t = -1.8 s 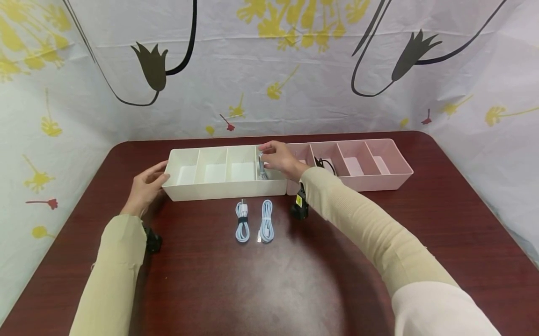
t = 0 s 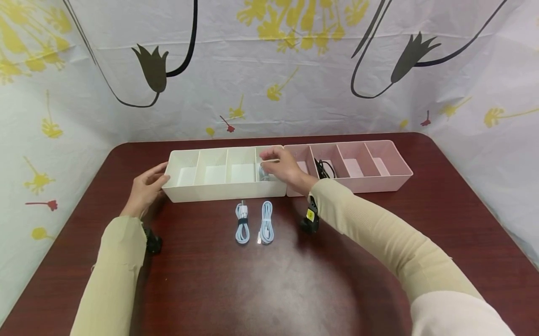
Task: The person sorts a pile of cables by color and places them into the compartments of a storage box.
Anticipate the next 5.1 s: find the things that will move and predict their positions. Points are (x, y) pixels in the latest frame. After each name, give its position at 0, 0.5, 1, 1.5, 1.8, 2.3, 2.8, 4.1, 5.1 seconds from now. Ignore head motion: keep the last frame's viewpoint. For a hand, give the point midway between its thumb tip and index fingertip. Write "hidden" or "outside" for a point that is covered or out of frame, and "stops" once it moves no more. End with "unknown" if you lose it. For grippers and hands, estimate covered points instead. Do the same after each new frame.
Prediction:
right hand: (266, 160) (271, 165) (269, 175) (270, 189) (269, 195) (272, 202) (275, 206) stops

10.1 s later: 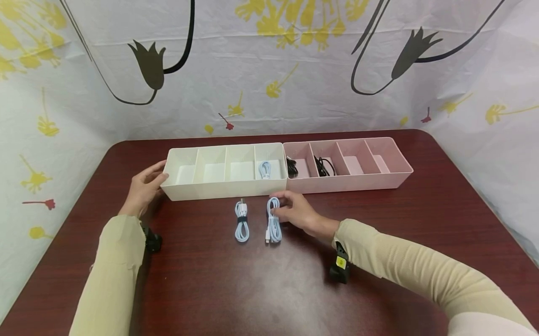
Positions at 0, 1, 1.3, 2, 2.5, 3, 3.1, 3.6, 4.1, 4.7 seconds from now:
light blue coiled cable: (274, 220) (275, 223) (276, 222) (277, 209) (276, 201) (273, 196) (272, 194) (265, 186) (258, 180) (256, 172)
right hand: (276, 205) (275, 207) (277, 207) (276, 193) (275, 186) (273, 179) (271, 178) (265, 169) (258, 164) (256, 157)

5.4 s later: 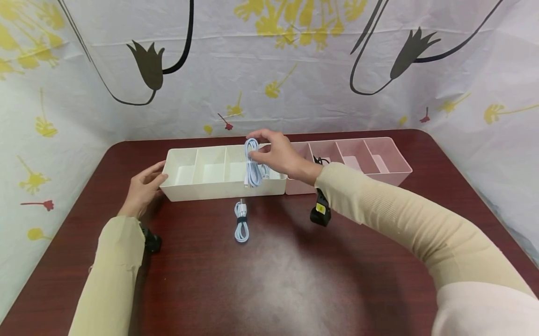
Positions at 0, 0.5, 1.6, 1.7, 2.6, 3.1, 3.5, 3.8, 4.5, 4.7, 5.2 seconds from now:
light blue coiled cable: (253, 163) (250, 155) (245, 155) (245, 156) (247, 156) (245, 154) (243, 158) (240, 162) (235, 164) stops
right hand: (252, 147) (250, 139) (247, 140) (247, 141) (248, 140) (246, 138) (244, 143) (241, 146) (234, 149) stops

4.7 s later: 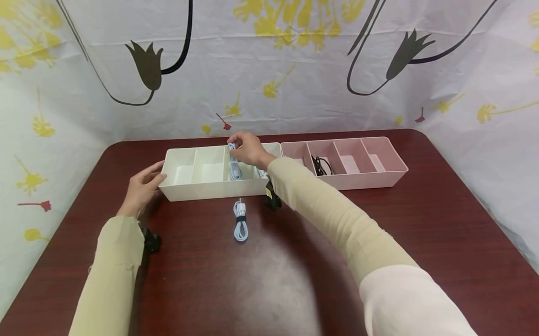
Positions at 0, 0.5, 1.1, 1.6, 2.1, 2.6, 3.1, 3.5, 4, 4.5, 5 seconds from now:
right hand: (234, 148) (235, 151) (233, 155) (235, 155) (236, 155) (236, 153) (239, 152) (240, 150) (243, 157) (249, 160) (253, 173)

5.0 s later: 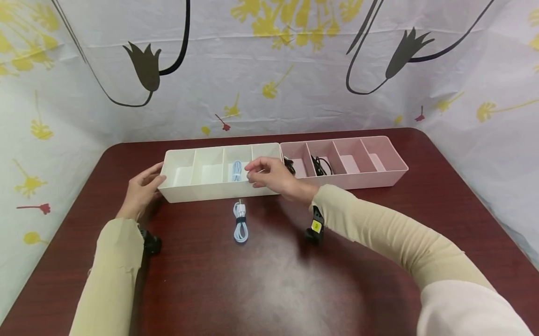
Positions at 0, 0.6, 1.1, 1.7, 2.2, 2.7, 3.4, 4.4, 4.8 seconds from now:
right hand: (252, 173) (246, 198) (246, 205) (246, 209) (246, 209) (243, 209) (242, 211) (244, 215) (245, 216)

